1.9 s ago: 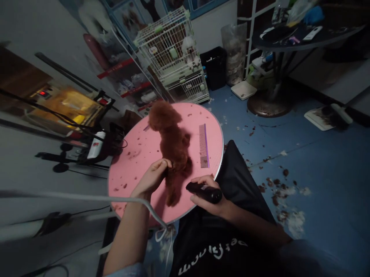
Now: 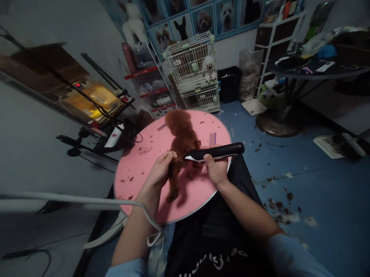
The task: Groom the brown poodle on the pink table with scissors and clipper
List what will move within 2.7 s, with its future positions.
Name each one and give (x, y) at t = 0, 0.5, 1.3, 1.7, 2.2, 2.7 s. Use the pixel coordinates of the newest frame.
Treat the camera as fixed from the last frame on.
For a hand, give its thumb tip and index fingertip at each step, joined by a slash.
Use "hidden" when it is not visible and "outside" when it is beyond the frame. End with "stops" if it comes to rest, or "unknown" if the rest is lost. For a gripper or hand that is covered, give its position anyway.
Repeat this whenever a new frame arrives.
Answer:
black electric hair clipper: (214, 152) (211, 156) (206, 163) (206, 153) (185, 166) (204, 202)
left hand: (177, 153)/(175, 159) (179, 152)/(179, 158) (183, 153)/(183, 159) (187, 154)/(186, 160) (191, 153)/(189, 157) (188, 150)/(188, 155)
right hand: (201, 157)/(200, 153) (202, 159)/(200, 156) (193, 170)/(195, 161) (187, 166)/(194, 161) (177, 184)/(187, 168) (198, 214)/(197, 197)

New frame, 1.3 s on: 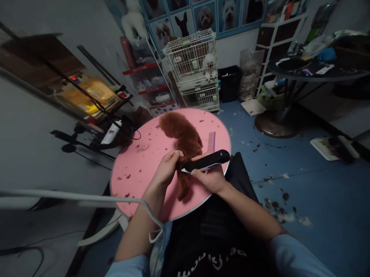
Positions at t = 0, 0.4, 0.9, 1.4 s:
black electric hair clipper: (206, 162) (205, 151) (184, 165) (202, 201)
left hand: (182, 151)/(182, 157) (186, 152)/(185, 158) (190, 151)/(188, 155) (187, 148)/(187, 153)
right hand: (192, 168)/(195, 160) (186, 164)/(193, 159) (175, 182)/(186, 166) (196, 212)/(195, 195)

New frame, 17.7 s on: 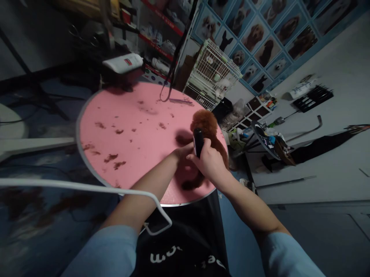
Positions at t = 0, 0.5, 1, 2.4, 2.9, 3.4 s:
black electric hair clipper: (198, 143) (189, 155) (195, 168) (211, 187) (239, 176) (227, 168)
left hand: (201, 137)/(202, 143) (202, 137)/(196, 150) (207, 155)/(205, 156) (219, 159)/(213, 162) (215, 150)/(209, 154) (214, 149)/(212, 149)
right hand: (190, 155)/(201, 144) (183, 168)/(194, 154) (189, 180)/(197, 163) (208, 188)/(211, 182) (237, 174)/(237, 171) (225, 168)/(226, 162)

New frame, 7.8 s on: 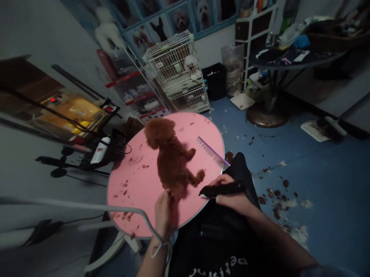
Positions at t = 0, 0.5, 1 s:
black electric hair clipper: (223, 189) (189, 158) (180, 159)
small brown poodle: (171, 162) (166, 157) (161, 158)
left hand: (168, 187)/(172, 185) (166, 169)/(169, 168) (149, 173)/(161, 176)
right hand: (214, 197)/(214, 184) (183, 167)/(184, 158) (179, 168)/(178, 158)

